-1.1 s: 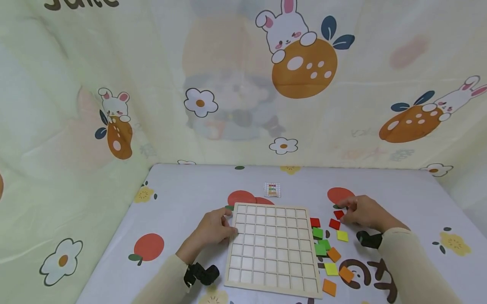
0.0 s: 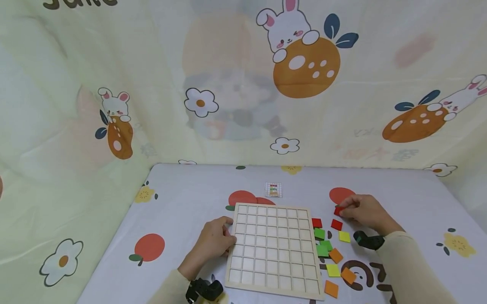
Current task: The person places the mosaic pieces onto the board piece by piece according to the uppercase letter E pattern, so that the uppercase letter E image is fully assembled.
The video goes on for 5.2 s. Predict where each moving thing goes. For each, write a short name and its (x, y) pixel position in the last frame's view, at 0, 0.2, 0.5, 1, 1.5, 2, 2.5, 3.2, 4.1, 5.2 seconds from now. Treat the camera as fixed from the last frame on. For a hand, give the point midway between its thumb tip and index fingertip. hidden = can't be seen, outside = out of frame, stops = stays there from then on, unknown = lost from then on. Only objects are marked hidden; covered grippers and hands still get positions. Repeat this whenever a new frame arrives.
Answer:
red square tile: (339, 211) (339, 208) (340, 208) (341, 209) (321, 209) (303, 213) (291, 217) (286, 219) stops
right hand: (345, 209) (344, 207) (344, 208) (345, 209) (326, 209) (308, 214) (296, 217) (291, 219) stops

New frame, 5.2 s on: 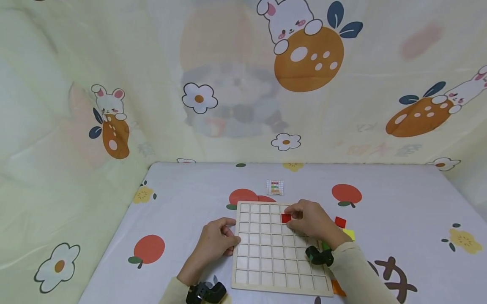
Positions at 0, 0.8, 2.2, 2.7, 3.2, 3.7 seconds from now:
red square tile: (340, 222) hidden (332, 212) (330, 212) (319, 211) (297, 214)
right hand: (292, 216) (337, 211) (335, 208) (335, 212) (324, 211) (303, 214)

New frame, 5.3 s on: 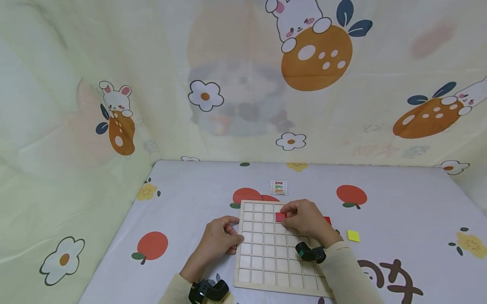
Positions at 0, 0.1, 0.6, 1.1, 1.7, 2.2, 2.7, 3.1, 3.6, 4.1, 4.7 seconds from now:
right hand: (288, 217) (288, 217) (287, 216) (288, 213) (323, 211) (330, 218) (333, 221) (333, 220) (331, 213) stops

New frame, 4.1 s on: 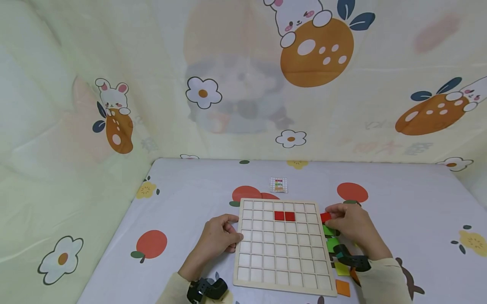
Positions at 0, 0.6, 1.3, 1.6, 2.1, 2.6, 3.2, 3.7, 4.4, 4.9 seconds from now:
red square tile: (326, 217) (327, 215) (326, 213) (322, 211) (295, 212) (279, 212) (271, 214) stops
right hand: (331, 215) (332, 214) (331, 213) (326, 212) (300, 211) (285, 211) (278, 212) stops

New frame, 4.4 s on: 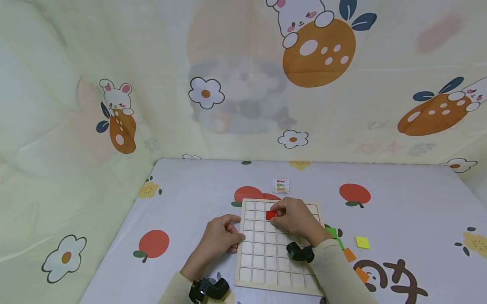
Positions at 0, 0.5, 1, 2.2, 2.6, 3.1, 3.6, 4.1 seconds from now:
yellow square tile: (362, 242) (362, 242) (362, 242) hidden hidden (362, 243) (355, 239) (348, 232)
right hand: (277, 214) (277, 215) (278, 214) (314, 210) (356, 227) (365, 241) (360, 237) (352, 228)

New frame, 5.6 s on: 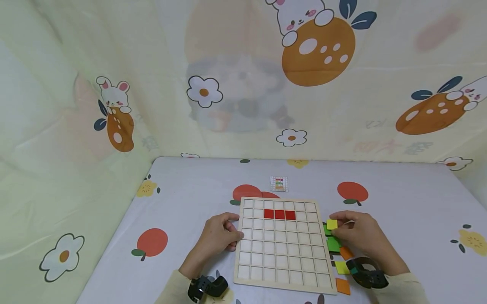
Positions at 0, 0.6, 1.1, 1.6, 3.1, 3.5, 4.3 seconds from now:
yellow square tile: (332, 225) (322, 220) (295, 220) (279, 222) (269, 223) stops
right hand: (336, 223) (326, 221) (301, 221) (288, 223) (277, 223) (277, 223) (288, 217)

